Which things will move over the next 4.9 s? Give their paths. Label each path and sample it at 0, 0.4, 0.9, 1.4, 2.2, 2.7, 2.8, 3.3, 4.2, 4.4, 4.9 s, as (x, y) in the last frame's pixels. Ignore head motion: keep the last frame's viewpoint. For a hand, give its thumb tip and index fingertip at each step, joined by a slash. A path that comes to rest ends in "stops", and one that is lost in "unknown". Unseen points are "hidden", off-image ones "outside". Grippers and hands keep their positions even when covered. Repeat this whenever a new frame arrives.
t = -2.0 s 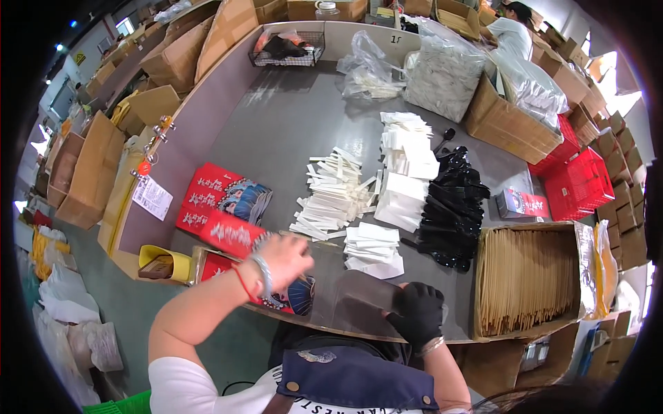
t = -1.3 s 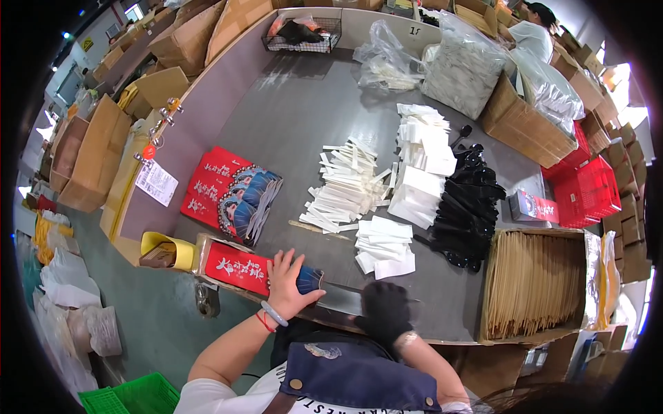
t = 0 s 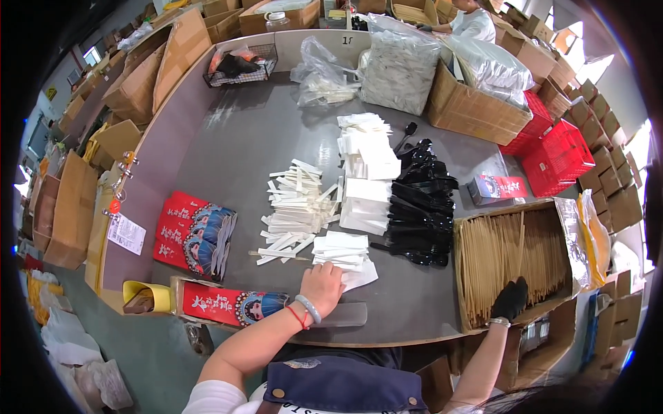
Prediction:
metal scoop guide: (334, 315) (334, 315) (334, 315) (334, 315) (334, 315) (340, 306) (335, 310) (314, 318) (334, 314) stops
red printed sleeve: (238, 306) (238, 306) (238, 306) (234, 308) (248, 306) (194, 253) (186, 258) stops
wooden chopsticks: (521, 248) (380, 234) (336, 296) (331, 316) hidden hidden hidden hidden hidden hidden hidden
folded white napkin: (359, 276) (359, 285) (327, 317) (324, 323) hidden hidden hidden hidden hidden hidden hidden
white wrapped toothpick: hidden hidden hidden hidden hidden hidden hidden (276, 253) (300, 249) hidden hidden
left hand: (340, 286)/(337, 280) (342, 293)/(337, 284) (305, 342)/(312, 326) (281, 335)/(280, 304) (304, 330)/(315, 302) (259, 283)/(264, 270) (269, 292)/(262, 267) (295, 314)/(267, 281) (294, 260)/(291, 257) (330, 244)/(326, 242) (338, 247)/(334, 244)
right hand: (511, 281)/(518, 278) (403, 259)/(407, 250) (368, 298)/(368, 292) (363, 323)/(357, 308) (319, 330)/(322, 313) (363, 321)/(373, 297) (361, 326)/(370, 301) (336, 332)/(344, 304) (500, 285)/(506, 282) stops

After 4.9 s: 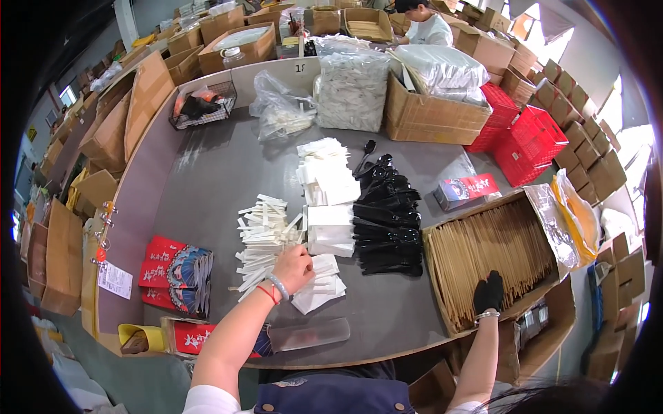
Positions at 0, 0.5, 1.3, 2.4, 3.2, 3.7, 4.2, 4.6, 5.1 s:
red printed sleeve: (218, 341) (218, 341) (218, 341) (233, 336) (177, 284) (169, 292) (176, 303) stops
wooden chopsticks: hidden (363, 212) (289, 332) hidden hidden hidden hidden hidden hidden
folded white napkin: (321, 265) (320, 328) (310, 339) hidden hidden hidden hidden hidden hidden
left hand: (312, 272)/(307, 270) (309, 336)/(304, 332) (298, 357)/(299, 347) (293, 348)/(294, 321) (217, 279)/(218, 273) (207, 297)/(200, 283) (263, 330)/(247, 313) (281, 338)/(250, 313) (258, 290)/(249, 280)
right hand: (483, 282)/(488, 278) (389, 239)/(396, 229) (321, 332)/(323, 323) (304, 346)/(306, 332) (345, 343)/(349, 317) (338, 342)/(345, 317) (338, 341)/(341, 317) (335, 347)/(340, 323) (346, 320)/(350, 300)

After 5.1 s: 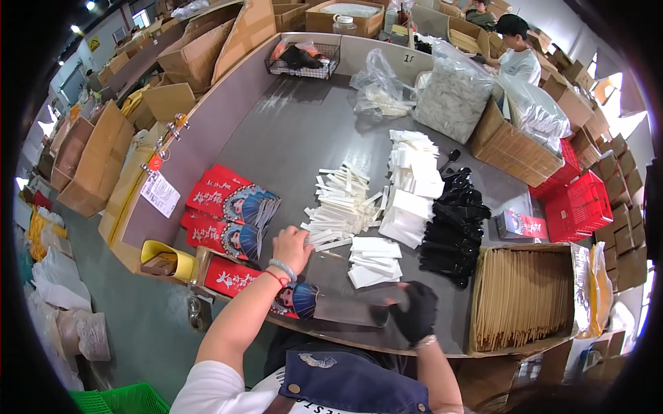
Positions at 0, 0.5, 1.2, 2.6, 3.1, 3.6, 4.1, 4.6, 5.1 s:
metal scoop guide: (348, 310) (356, 312) (356, 312) (356, 312) (356, 312) (356, 312) (359, 309) (362, 306) (337, 312)
red printed sleeve: (257, 287) (257, 287) (257, 287) (257, 287) (261, 289) (276, 292) (276, 292) (223, 236) (223, 236)
wooden chopsticks: hidden hidden (483, 233) (336, 305) (353, 313) (349, 312) hidden hidden hidden
folded white napkin: hidden hidden (374, 247) (355, 312) (343, 310) hidden hidden hidden hidden
left hand: (314, 250)/(308, 237) (324, 243)/(324, 241) (363, 255)/(359, 239) (334, 321)/(337, 315) (306, 321)/(308, 291) (324, 320)/(334, 289) (329, 312)/(341, 305) (310, 298)/(299, 265) (318, 306)/(299, 272)
right hand: (390, 306)/(402, 289) (510, 314)/(516, 313) (488, 270)/(491, 266) (372, 309)/(370, 302) (387, 322)/(382, 307) (370, 316)/(371, 312) (356, 324)/(366, 299) (376, 327)/(392, 302) (343, 329)/(357, 307)

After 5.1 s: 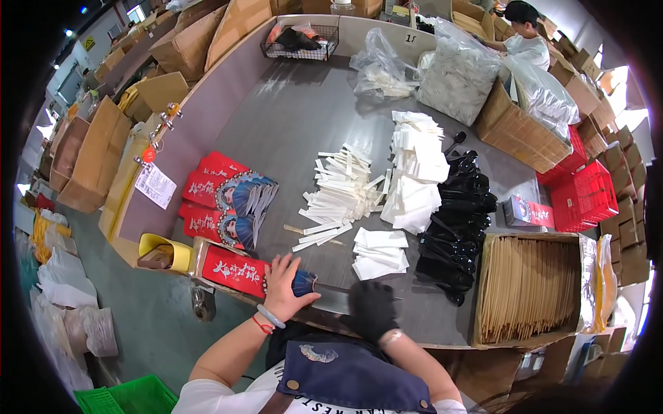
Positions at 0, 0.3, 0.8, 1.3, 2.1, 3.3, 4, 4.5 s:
metal scoop guide: (337, 301) (357, 301) (357, 301) (357, 301) (357, 301) (357, 301) (357, 301) (373, 290)
red printed sleeve: (259, 276) (259, 275) (259, 275) (259, 275) (259, 275) (259, 277) (276, 278) (237, 216)
wooden chopsticks: hidden hidden hidden hidden (411, 263) (353, 302) hidden hidden
folded white napkin: hidden hidden (385, 238) (381, 236) (367, 246) (343, 301) hidden hidden
white wrapped toothpick: (329, 237) (330, 233) (361, 239) hidden hidden hidden hidden hidden
left hand: (317, 295)/(297, 261) (313, 249)/(309, 239) (345, 239)/(344, 239) (370, 248)/(366, 229) (348, 246)/(343, 239) (302, 310)/(306, 276) (325, 307)/(345, 283) (276, 242)/(285, 234)
right hand: (343, 319)/(357, 296) (379, 295)/(392, 279) (514, 307)/(525, 303) (510, 304)/(517, 302) (432, 286)/(436, 279) (389, 315)/(382, 300) (353, 309)/(361, 295) (381, 314)/(399, 289)

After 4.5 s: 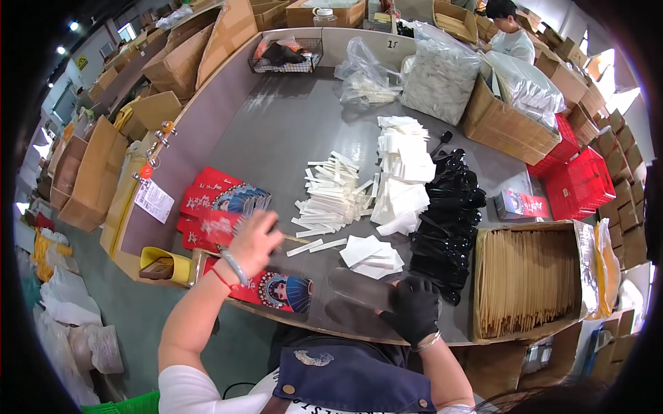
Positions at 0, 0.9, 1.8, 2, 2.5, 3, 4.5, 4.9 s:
metal scoop guide: (365, 291) (335, 299) (348, 301) stops
red printed sleeve: (230, 228) (213, 239) stops
wooden chopsticks: hidden hidden hidden (548, 266) (462, 273) (439, 263) (353, 304) (349, 304)
folded white napkin: hidden hidden hidden hidden (367, 246) (365, 247) (339, 302) hidden
white wrapped toothpick: (305, 247) (307, 247) (335, 252) (354, 253) hidden hidden hidden hidden
left hand: (269, 250)/(276, 241) (301, 269)/(296, 251) (334, 256)/(330, 253) (342, 260)/(338, 257) (353, 259)/(348, 258) (357, 262)/(351, 247) (303, 314)/(303, 282) (327, 314)/(334, 281)
right hand: (376, 315)/(392, 289) (348, 303)/(357, 278) (522, 292)/(530, 288) (532, 297)/(539, 294) (448, 296)/(451, 294) (443, 285)/(450, 282) (387, 314)/(376, 300) (367, 305)/(369, 301)

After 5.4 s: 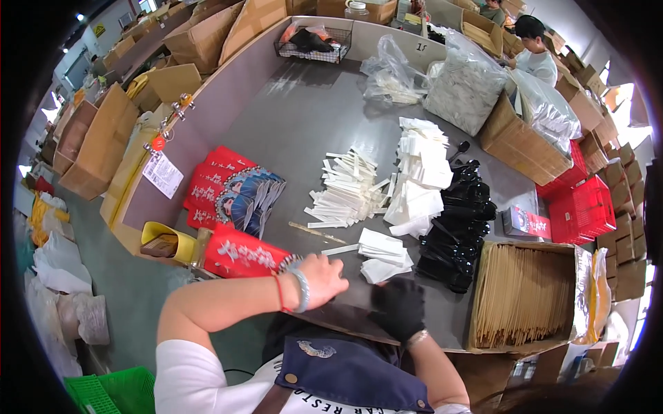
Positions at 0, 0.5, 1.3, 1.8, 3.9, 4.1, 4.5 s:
red printed sleeve: (271, 260) (217, 216) stops
red printed sleeve: hidden (261, 269) (261, 269) (261, 269) (262, 271) (275, 272) (278, 272)
wooden chopsticks: hidden hidden hidden hidden (357, 302) (343, 300) hidden
left hand: (321, 290)/(334, 283) (319, 289)/(302, 255) (333, 251)/(330, 245) (334, 249)/(331, 248) (307, 306)/(314, 275) (325, 308)/(333, 279) (330, 304)/(348, 281)
right hand: (372, 315)/(383, 289) (379, 316)/(392, 293) (449, 288)/(459, 283) (517, 309)/(521, 311) (387, 312)/(383, 300) (362, 309)/(359, 300) (344, 308)/(354, 293)

